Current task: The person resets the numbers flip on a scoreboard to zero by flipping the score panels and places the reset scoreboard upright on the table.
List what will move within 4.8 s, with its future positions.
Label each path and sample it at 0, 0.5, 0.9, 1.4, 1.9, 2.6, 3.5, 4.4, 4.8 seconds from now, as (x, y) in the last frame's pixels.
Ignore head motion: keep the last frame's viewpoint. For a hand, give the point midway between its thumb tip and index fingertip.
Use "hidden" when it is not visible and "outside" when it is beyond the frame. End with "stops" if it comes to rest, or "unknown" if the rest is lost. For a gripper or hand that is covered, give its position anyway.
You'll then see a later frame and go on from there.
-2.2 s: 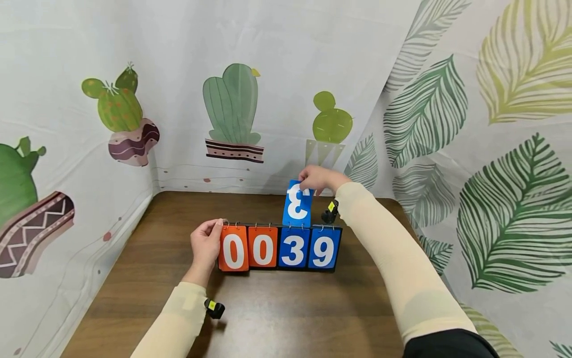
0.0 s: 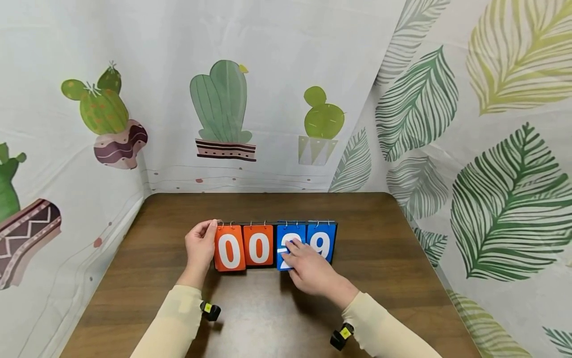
right hand: (278, 261) (279, 264) (279, 266) (277, 260) (283, 218) (284, 213) (267, 218) (274, 213) (279, 207)

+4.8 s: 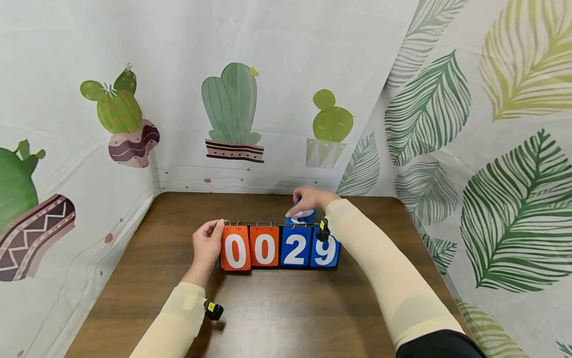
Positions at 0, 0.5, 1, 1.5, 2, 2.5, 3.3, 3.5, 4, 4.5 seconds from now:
blue number card 1 (2 on reverse): (301, 215) (300, 205) (299, 203) (297, 203) (299, 215) (296, 234) (295, 247) stops
right hand: (286, 209) (289, 192) (289, 190) (282, 191) (287, 212) (286, 243) (278, 267) stops

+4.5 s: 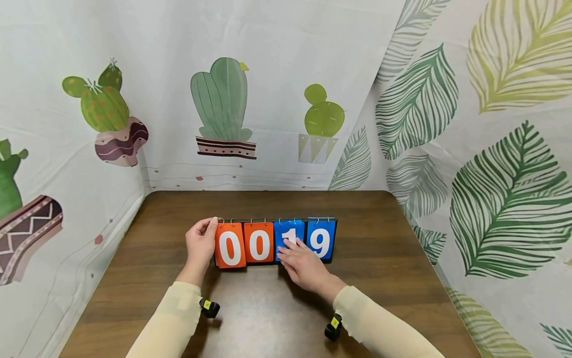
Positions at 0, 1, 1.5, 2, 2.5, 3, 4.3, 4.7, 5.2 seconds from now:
right hand: (273, 260) (275, 265) (287, 207) (282, 204) (270, 219) (268, 216) (277, 183) (278, 176) (280, 185)

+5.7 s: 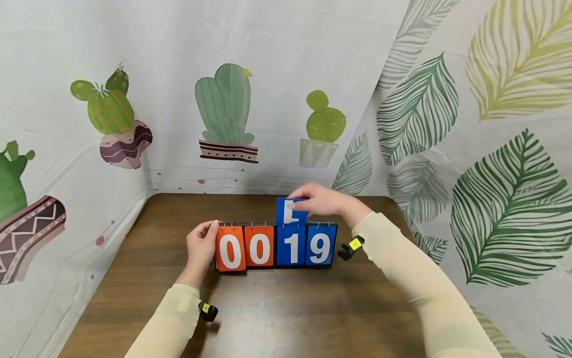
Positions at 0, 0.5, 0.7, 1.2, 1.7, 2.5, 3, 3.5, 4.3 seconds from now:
blue number card 0 (1 on reverse): (291, 211) (291, 236) (291, 242) stops
right hand: (281, 207) (278, 244) (277, 254) (274, 265) (276, 267) (274, 268) (275, 257) (309, 200) (314, 224)

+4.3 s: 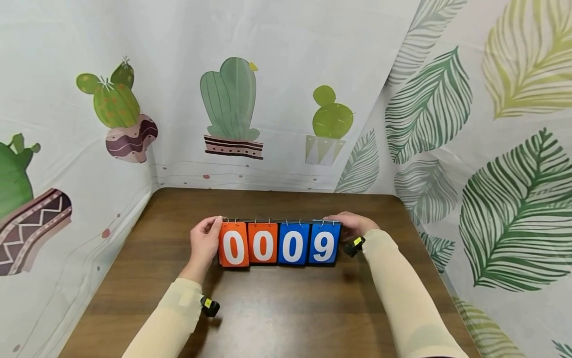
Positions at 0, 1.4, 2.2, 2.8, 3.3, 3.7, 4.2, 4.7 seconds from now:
blue number card 8 (9 on reverse): hidden hidden hidden (322, 220) (325, 219) (326, 218) (329, 206) (330, 199)
right hand: (319, 222) (320, 223) (320, 222) (320, 221) (321, 219) (323, 214) (327, 192) (328, 179)

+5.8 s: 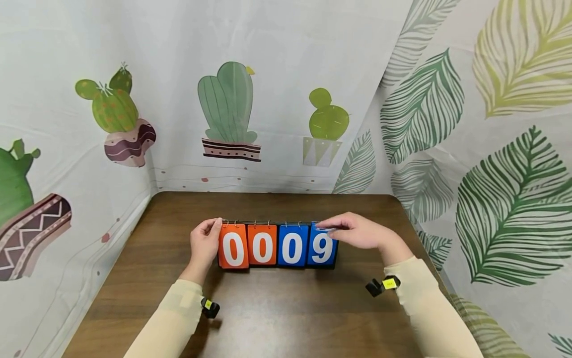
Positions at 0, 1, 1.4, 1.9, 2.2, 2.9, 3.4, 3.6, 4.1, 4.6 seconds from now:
blue number card 8 (9 on reverse): (325, 228) (323, 248) stops
right hand: (317, 229) (307, 265) (306, 266) (306, 265) (306, 264) (325, 208) (315, 222) (315, 228) (318, 225) (319, 227)

